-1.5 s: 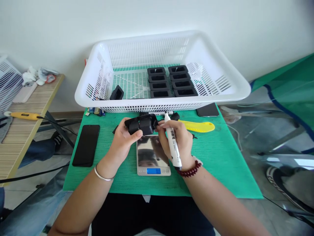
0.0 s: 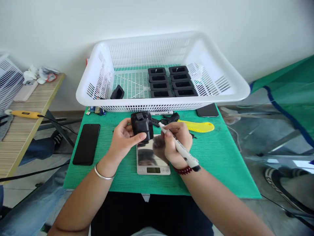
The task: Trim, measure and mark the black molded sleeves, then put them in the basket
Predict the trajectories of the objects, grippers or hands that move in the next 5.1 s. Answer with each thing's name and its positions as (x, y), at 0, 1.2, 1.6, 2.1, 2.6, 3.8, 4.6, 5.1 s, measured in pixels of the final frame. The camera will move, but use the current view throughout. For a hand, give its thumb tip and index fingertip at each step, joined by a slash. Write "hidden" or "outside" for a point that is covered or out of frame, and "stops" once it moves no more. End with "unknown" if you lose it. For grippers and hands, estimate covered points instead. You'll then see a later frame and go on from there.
black molded sleeve: (142, 127) (137, 122) (137, 126) (143, 126) (142, 130) (147, 137) (140, 124) (142, 125)
white marker pen: (180, 147) (190, 199) (203, 146) (181, 141) (202, 144) (194, 140) (186, 151) (181, 143)
left hand: (145, 135)/(138, 125) (143, 131)/(135, 120) (138, 133)/(135, 120) (143, 131)/(141, 123) (146, 135)/(140, 129) (154, 146)/(145, 139) (143, 131)/(137, 123) (142, 133)/(137, 125)
right hand: (165, 131)/(163, 128) (173, 186)/(170, 185) (180, 135)/(171, 123) (161, 129)/(164, 125) (183, 128)/(174, 123) (173, 124)/(173, 124) (166, 134)/(170, 134) (165, 128)/(168, 128)

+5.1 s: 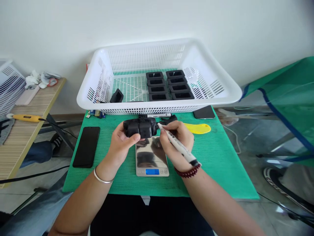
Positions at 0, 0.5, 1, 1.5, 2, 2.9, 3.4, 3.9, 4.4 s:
black molded sleeve: (140, 127) (138, 126) (143, 131) (175, 198) (181, 129) (131, 95) (131, 98) stops
white marker pen: (179, 145) (187, 147) (178, 161) stops
black molded sleeve: (117, 96) (117, 96) (117, 96) (117, 96) (117, 96) (117, 96) (116, 98) (115, 99) (115, 71)
left hand: (140, 135)/(135, 127) (137, 132)/(135, 124) (144, 139)/(138, 128) (170, 219)/(176, 182) (172, 146)/(195, 102) (127, 97)/(125, 99) (123, 101)/(125, 102) (119, 99)/(118, 94) (114, 72)/(115, 68)
right hand: (162, 130)/(165, 131) (175, 139)/(176, 133) (191, 169)/(183, 154) (210, 189)/(186, 162) (221, 156)/(168, 114) (135, 102)/(132, 92) (135, 105)/(132, 96) (127, 93)/(124, 90) (133, 72)/(131, 71)

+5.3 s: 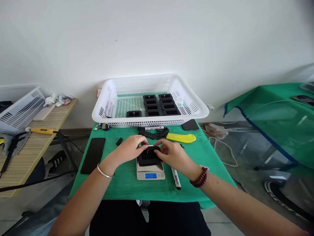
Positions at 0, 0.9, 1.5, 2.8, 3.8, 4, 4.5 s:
black molded sleeve: (150, 155) (150, 153) (151, 153) (134, 132) (128, 137) stops
yellow utility knife: (179, 138) (179, 138) (179, 138) (177, 136) (173, 134) (173, 132) (173, 131)
left hand: (149, 145)/(149, 147) (137, 134)/(142, 139) (149, 154)/(151, 143) (134, 133)/(135, 126) (130, 128)/(133, 129) stops
right hand: (154, 151)/(155, 149) (168, 129)/(166, 135) (171, 129)/(168, 134) (172, 134)/(173, 131) (172, 132)/(171, 136) (174, 130)/(176, 137) (175, 129)/(174, 134)

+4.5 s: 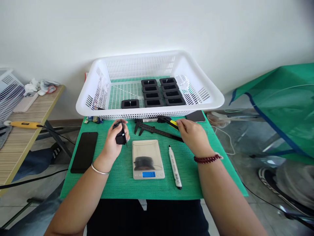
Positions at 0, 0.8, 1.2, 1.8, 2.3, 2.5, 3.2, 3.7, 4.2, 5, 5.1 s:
black molded sleeve: (121, 133) (126, 129) (129, 129) (132, 130) (133, 131) (133, 131) (136, 133) (135, 134) (137, 136) (130, 132) (133, 135)
yellow utility knife: (175, 124) (177, 125) (173, 128) (162, 141) (163, 140) (164, 140) (162, 143) (160, 145) stops
left hand: (122, 124)/(126, 124) (118, 122)/(123, 123) (125, 122)/(125, 125) (129, 123)/(128, 124) (131, 125)/(130, 125) (130, 124)/(130, 124) (133, 127)/(135, 127) (132, 125)/(134, 127) (135, 128)/(135, 128) (129, 124)/(128, 128) (131, 126)/(131, 130)
right hand: (177, 122)/(176, 127) (169, 126)/(172, 126) (166, 129)/(168, 128) (158, 143)/(159, 140) (158, 142)/(161, 141) (159, 141)/(161, 139) (157, 145)/(160, 142) (155, 148)/(158, 145) stops

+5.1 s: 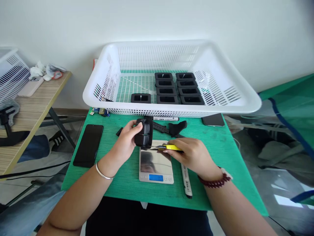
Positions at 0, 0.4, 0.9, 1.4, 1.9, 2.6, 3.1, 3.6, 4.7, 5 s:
black molded sleeve: (144, 133) (147, 139) (149, 140) (146, 137) (144, 135) (146, 137) (148, 138) (139, 125) stops
yellow utility knife: (172, 147) (187, 140) (188, 137) (181, 137) (180, 139) (183, 139) (183, 138) (176, 142) (177, 140) (179, 139)
left hand: (143, 122)/(141, 126) (148, 128)/(147, 131) (148, 129)/(148, 130) (145, 125)/(144, 128) (142, 123)/(142, 126) (145, 126)/(145, 127) (149, 129)/(147, 129) (132, 117)/(136, 117) stops
right hand: (166, 151)/(168, 147) (177, 140)/(179, 138) (177, 138)/(179, 136) (174, 138)/(177, 136) (173, 140)/(174, 137) (174, 140)/(175, 137) (174, 139)/(176, 136) (168, 143)/(170, 139) (167, 142)/(170, 138) (170, 140)/(172, 137)

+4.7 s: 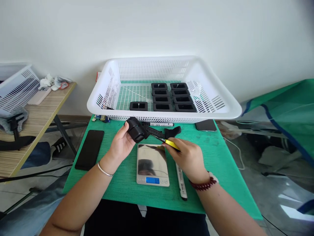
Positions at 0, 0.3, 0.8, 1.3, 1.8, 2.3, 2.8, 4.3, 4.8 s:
black molded sleeve: (137, 130) (137, 130) (139, 131) (164, 151) (170, 153) (170, 152) (170, 153) (168, 152) (167, 150)
yellow utility knife: (171, 144) (173, 143) (175, 145) (194, 149) (196, 147) (192, 145) (192, 148) (189, 147) (189, 147)
left hand: (128, 121)/(133, 121) (129, 121)/(134, 121) (133, 124)/(138, 125) (152, 147)/(153, 133) (99, 147)/(76, 142) (101, 148)/(77, 142) (95, 166)/(85, 159) (95, 167)/(83, 158) (103, 151)/(76, 137)
right hand: (162, 146)/(165, 142) (165, 143)/(167, 141) (165, 144)/(167, 140) (171, 152)/(181, 158) (176, 151)/(187, 158) (174, 151)/(181, 153) (174, 153)/(184, 157) (171, 151)/(176, 153) (171, 150)/(176, 151)

